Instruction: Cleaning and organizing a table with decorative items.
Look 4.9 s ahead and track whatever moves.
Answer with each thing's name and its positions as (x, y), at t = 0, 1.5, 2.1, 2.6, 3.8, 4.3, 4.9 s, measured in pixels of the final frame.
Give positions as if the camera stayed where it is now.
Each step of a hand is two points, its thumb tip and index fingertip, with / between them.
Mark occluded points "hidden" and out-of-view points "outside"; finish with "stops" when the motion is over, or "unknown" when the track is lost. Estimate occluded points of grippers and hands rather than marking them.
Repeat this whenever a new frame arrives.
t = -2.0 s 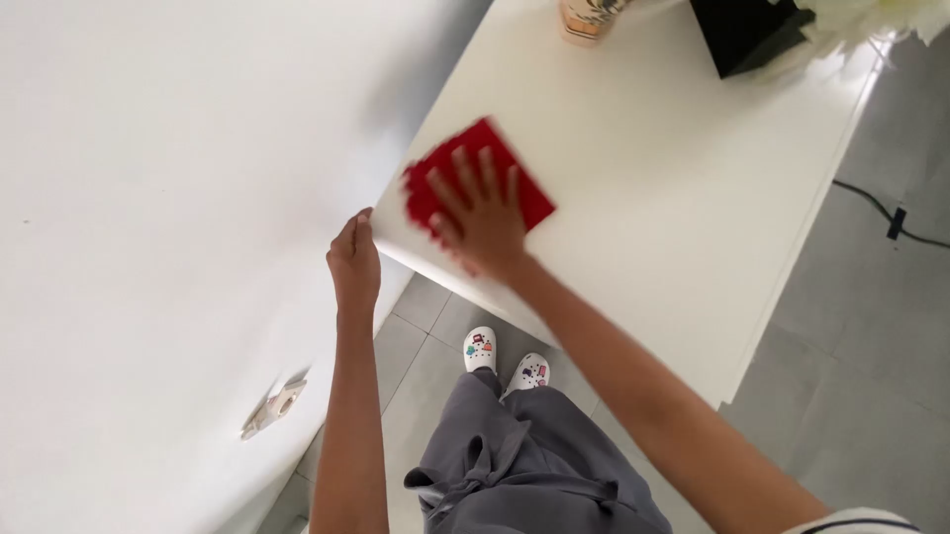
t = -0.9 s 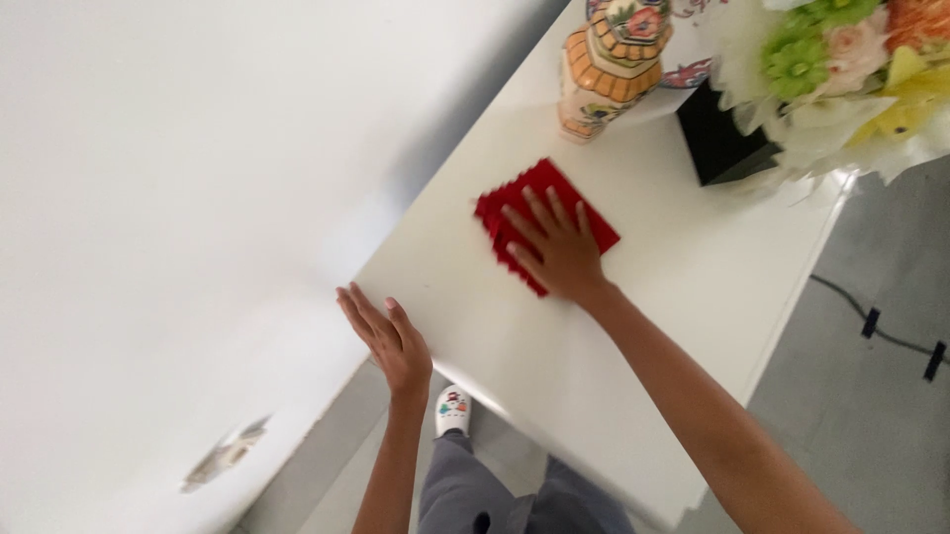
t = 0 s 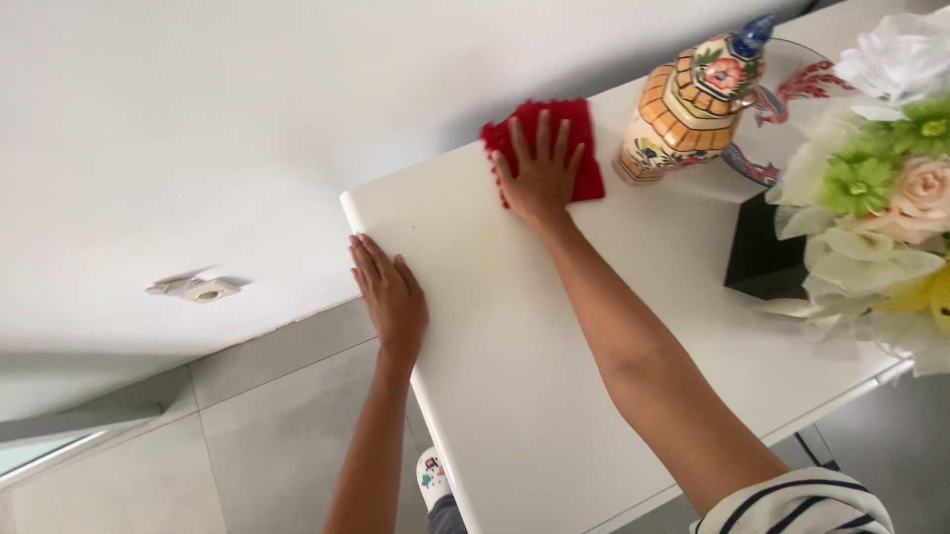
red cloth: (543, 151) (403, 193) (476, 414) (495, 291) (515, 258) (617, 292) (639, 369)
left hand: (397, 257)/(362, 235) (342, 350)/(342, 330) (366, 353)/(366, 332) (395, 360)/(393, 342) (378, 377)/(367, 357) (371, 373)/(363, 351) (365, 372)/(352, 351)
right hand: (494, 154)/(519, 117) (367, 238)/(365, 212) (446, 462)/(434, 414) (452, 329)/(455, 283) (479, 305)/(470, 255) (575, 334)/(565, 286) (612, 407)/(601, 358)

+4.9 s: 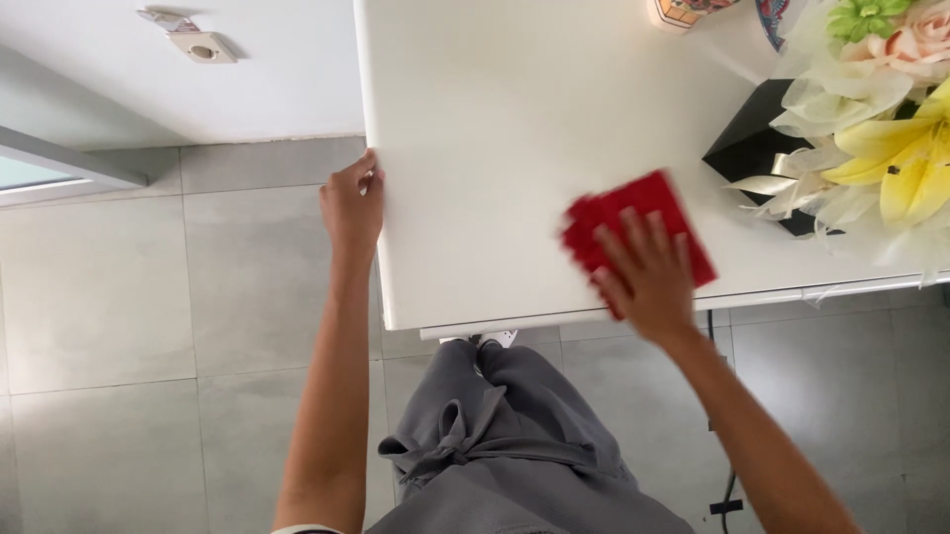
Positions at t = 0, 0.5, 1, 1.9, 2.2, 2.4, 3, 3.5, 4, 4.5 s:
red cloth: (637, 242) (476, 281) (403, 276) (554, 101) (473, 131) (449, 14) (619, 111) (681, 279) stops
flower arrangement with black sign: (883, 119) (883, 119) (883, 119) (883, 119) (883, 119) (883, 119) (883, 119) (883, 119) outside outside
left hand: (379, 174)/(371, 152) (378, 176)/(367, 153) (314, 226)/(282, 203) (389, 126)/(378, 95) (410, 135)/(401, 95) (411, 128)/(382, 55) (411, 125)/(409, 84) (607, 117)/(599, 94) (722, 133)/(713, 125) (725, 155)/(720, 135)
right hand: (598, 272)/(603, 226) (456, 343)/(436, 299) (392, 341)/(362, 299) (522, 132)/(541, 89) (445, 186)/(438, 143) (422, 72)/(409, 26) (568, 152)/(584, 105) (840, 252)/(807, 247) (845, 250)/(831, 236) (821, 263)/(863, 235)

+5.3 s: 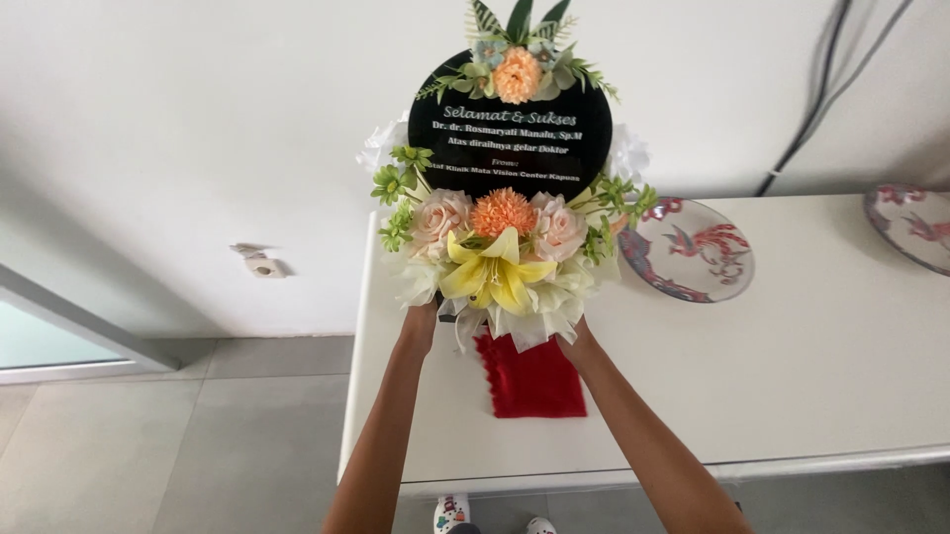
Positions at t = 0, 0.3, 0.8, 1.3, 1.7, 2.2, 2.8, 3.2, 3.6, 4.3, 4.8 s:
flower arrangement with black sign: (503, 212) (471, 199) (477, 185) (475, 179) (479, 181) (488, 184) (475, 173) (473, 165) (471, 164) (463, 186) (463, 186)
left hand: (434, 272)/(434, 262) (416, 273)/(414, 262) (422, 257)/(428, 249) (423, 252)/(425, 242) (421, 249)/(424, 242) (417, 259)/(416, 252) (409, 254)/(412, 253) (407, 255)/(410, 255) (404, 252)/(412, 251) (394, 282)/(376, 266) (410, 316)/(399, 308)
right hand: (612, 358)/(616, 328) (607, 360)/(608, 330) (621, 354)/(619, 323) (619, 351)/(615, 323) (519, 253)/(515, 235) (538, 277)/(533, 265) (536, 258)/(530, 252) (531, 261)/(528, 260) (528, 248)/(519, 245) (571, 285)/(554, 278) (586, 279)/(555, 276)

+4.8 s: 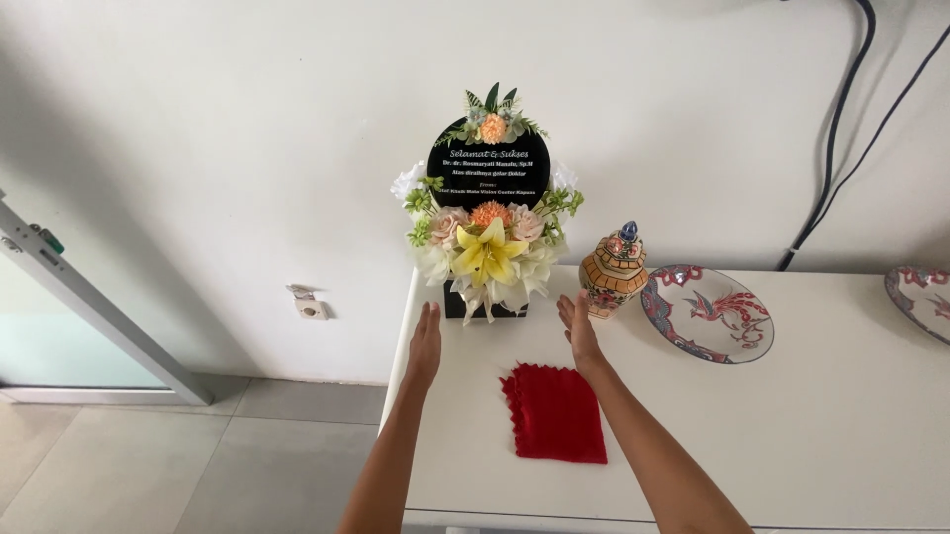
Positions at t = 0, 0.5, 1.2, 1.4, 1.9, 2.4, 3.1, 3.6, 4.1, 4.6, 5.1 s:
red cloth: (555, 414) (555, 414) (555, 414) (555, 414) (555, 414) (506, 368) (536, 394) (535, 366) (571, 329) (638, 353) (604, 351)
left hand: (434, 305)/(427, 303) (411, 287)/(415, 287) (438, 276)/(445, 280) (441, 278)/(449, 284) (446, 292)/(438, 287) (457, 327)/(458, 319) (466, 334)/(459, 314) (478, 336)/(471, 320) (477, 341)/(472, 327) (484, 343)/(476, 328) (499, 339)/(487, 318)
right hand: (584, 295)/(562, 297) (586, 289)/(559, 295) (571, 286)/(564, 291) (570, 285)/(553, 292) (548, 310)/(555, 300) (478, 372)/(491, 337) (517, 405)/(511, 372) (510, 373)/(511, 341) (531, 324)/(541, 297) (594, 341)/(602, 315) (584, 349)/(580, 319)

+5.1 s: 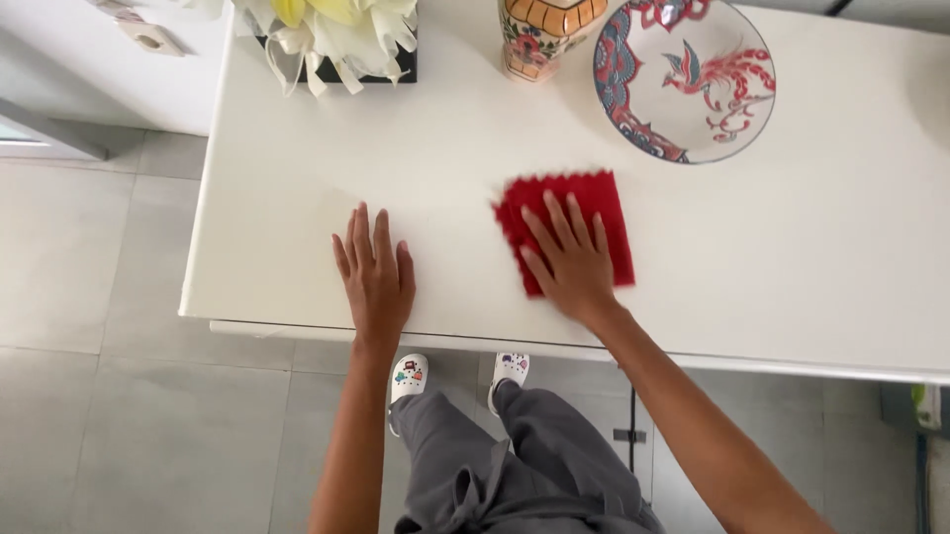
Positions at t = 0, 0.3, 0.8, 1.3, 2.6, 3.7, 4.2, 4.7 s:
red cloth: (566, 233) (488, 232) (491, 174) (514, 184) (442, 249) (380, 207) (458, 186) (440, 295)
left hand: (400, 243)/(382, 212) (396, 248)/(379, 220) (402, 247)/(390, 227) (410, 228)/(403, 204) (347, 231)/(346, 201) (246, 299)/(244, 277) (283, 291)/(250, 259) (225, 313)/(169, 301)
right hand: (525, 252)/(526, 208) (446, 266)/(436, 221) (450, 201)/(449, 156) (471, 210)/(474, 164) (410, 297)/(394, 250) (361, 251)/(344, 206) (432, 211)/(430, 167) (427, 351)/(401, 315)

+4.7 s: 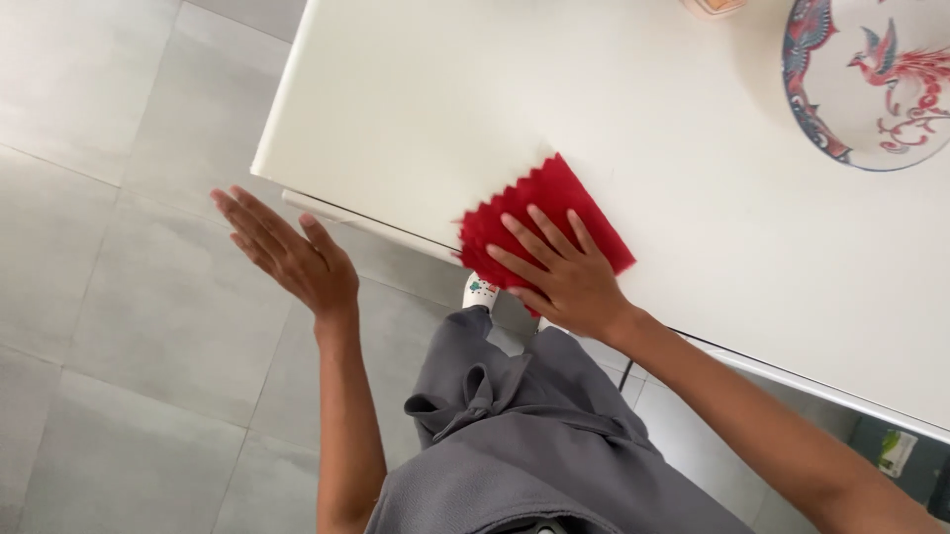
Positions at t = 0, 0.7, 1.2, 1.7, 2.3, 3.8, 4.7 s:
red cloth: (545, 233) (778, 250) (654, 181) (678, 195) (694, 158) stops
painted ceramic jar with lid: (714, 7) (714, 7) (714, 7) (714, 7) (714, 7) (876, 126) outside
left hand: (299, 215)/(236, 191) (470, 163)/(437, 111) (528, 148)/(515, 93) (605, 109)/(606, 63) (715, 57)/outside (835, 209)/(817, 80) outside
right hand: (507, 290)/(485, 248) (704, 247)/(731, 204) (586, 209)/(596, 156) (592, 221)/(608, 168) (610, 203)/(640, 144) (833, 213)/outside (941, 273)/outside

